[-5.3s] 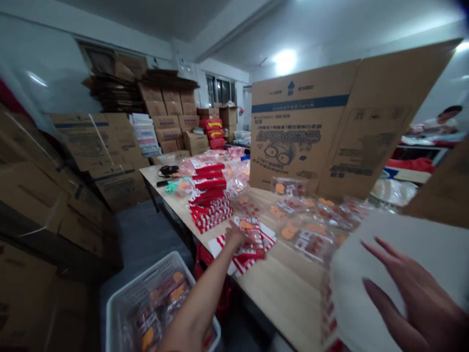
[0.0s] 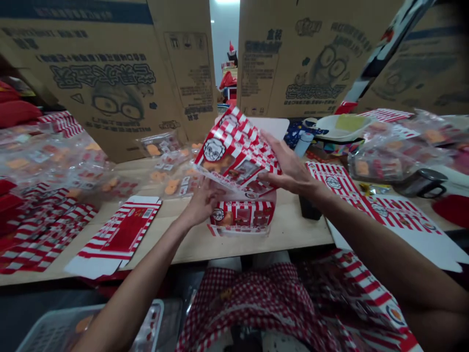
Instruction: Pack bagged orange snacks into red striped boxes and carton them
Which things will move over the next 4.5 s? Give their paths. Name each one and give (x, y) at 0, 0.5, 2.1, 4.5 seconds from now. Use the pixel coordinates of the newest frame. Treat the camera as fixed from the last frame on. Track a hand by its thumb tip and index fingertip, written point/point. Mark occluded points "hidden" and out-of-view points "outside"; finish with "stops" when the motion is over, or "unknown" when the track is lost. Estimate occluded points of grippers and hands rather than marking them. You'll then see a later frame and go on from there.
red striped display carton with white lid: (243, 210) (248, 214) (253, 196) (235, 191)
large stack of red striped snack boxes: (236, 156) (233, 166) (245, 200) (242, 218)
left hand: (222, 202)/(227, 198) (232, 222)/(239, 221) (208, 196)/(212, 184) (241, 205)/(242, 200)
right hand: (258, 182)/(261, 134) (251, 185)/(251, 144) (264, 205)/(245, 173) (247, 194)/(245, 197)

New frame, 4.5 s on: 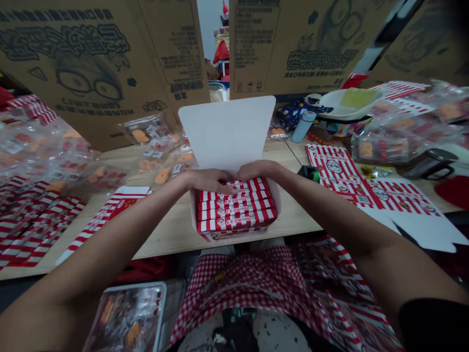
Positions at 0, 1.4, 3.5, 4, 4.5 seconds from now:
small stack of red striped snack boxes: hidden hidden hidden outside (197, 103)
right hand: (240, 181)/(238, 184) (268, 218)/(257, 221) unknown

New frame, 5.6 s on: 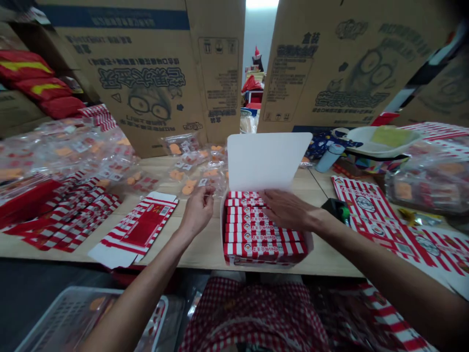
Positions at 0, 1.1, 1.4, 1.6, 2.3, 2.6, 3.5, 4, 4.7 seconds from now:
large stack of red striped snack boxes: (264, 240) (264, 240) (264, 240) (264, 240) (254, 240) (256, 239) stops
single red striped snack box: hidden (56, 169) (200, 131) (287, 118) (263, 170) (258, 180) (253, 184) stops
left hand: (212, 197)/(216, 194) (60, 202)/(50, 197) (187, 187)/(179, 165) (249, 194)/(250, 191) (272, 209)/(266, 198) (251, 207)/(244, 203) (241, 205)/(233, 205) stops
right hand: (263, 206)/(257, 194) (226, 198)/(209, 171) (219, 136)/(225, 94) (304, 116)/(311, 95) (281, 169)/(272, 152) (274, 182)/(260, 161) (261, 187)/(254, 173) (259, 188)/(239, 155) (263, 189)/(237, 159)

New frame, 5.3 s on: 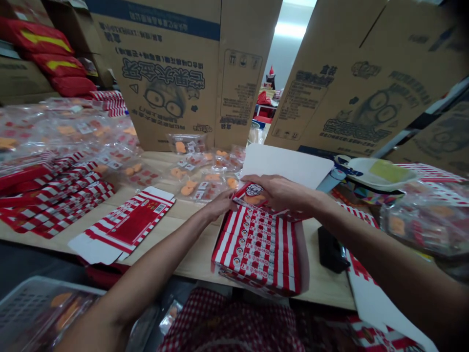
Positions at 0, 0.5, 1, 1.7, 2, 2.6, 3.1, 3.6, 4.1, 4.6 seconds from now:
red striped display carton with white lid: (265, 223) (268, 224) (267, 226) (267, 224) (268, 224) (273, 221) (276, 223) (276, 224) (277, 223) (277, 227)
single red striped snack box: (262, 199) (267, 201) (260, 203) (260, 203) (262, 205) (273, 207) (273, 209) (274, 208) (274, 207) (280, 214)
left hand: (238, 210)/(246, 198) (238, 209)/(240, 205) (236, 213)/(243, 208) (241, 211)/(245, 207) (239, 213)/(244, 209) (246, 218)/(252, 213) (255, 227)/(256, 219) (242, 229)/(246, 226) (243, 228)/(249, 220) (247, 230)/(252, 231)
right hand: (261, 200)/(241, 181) (260, 201)/(249, 196) (258, 204)/(243, 200) (257, 197)/(247, 198) (253, 200)/(249, 203) (254, 201)/(249, 201) (258, 201)/(251, 205) unknown

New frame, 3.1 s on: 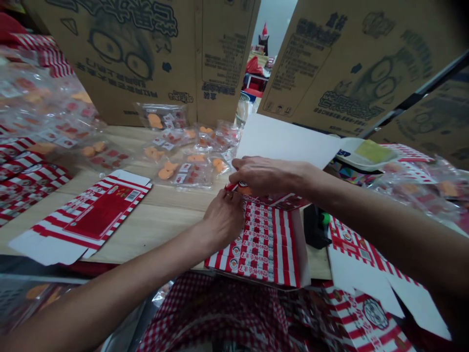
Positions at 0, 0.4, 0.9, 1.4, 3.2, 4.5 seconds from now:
red striped display carton with white lid: (265, 210) (266, 211) (268, 211) (268, 216) (266, 226) (281, 231)
large stack of red striped snack boxes: (256, 249) (256, 249) (256, 249) (256, 249) (256, 249) (270, 251)
single red striped snack box: (264, 196) (265, 195) (265, 194) (272, 202) (293, 171) (304, 181)
left hand: (243, 215)/(244, 205) (229, 218)/(234, 214) (229, 217)/(237, 207) (234, 219)/(239, 220) (232, 195)/(229, 193) (269, 241)/(261, 229)

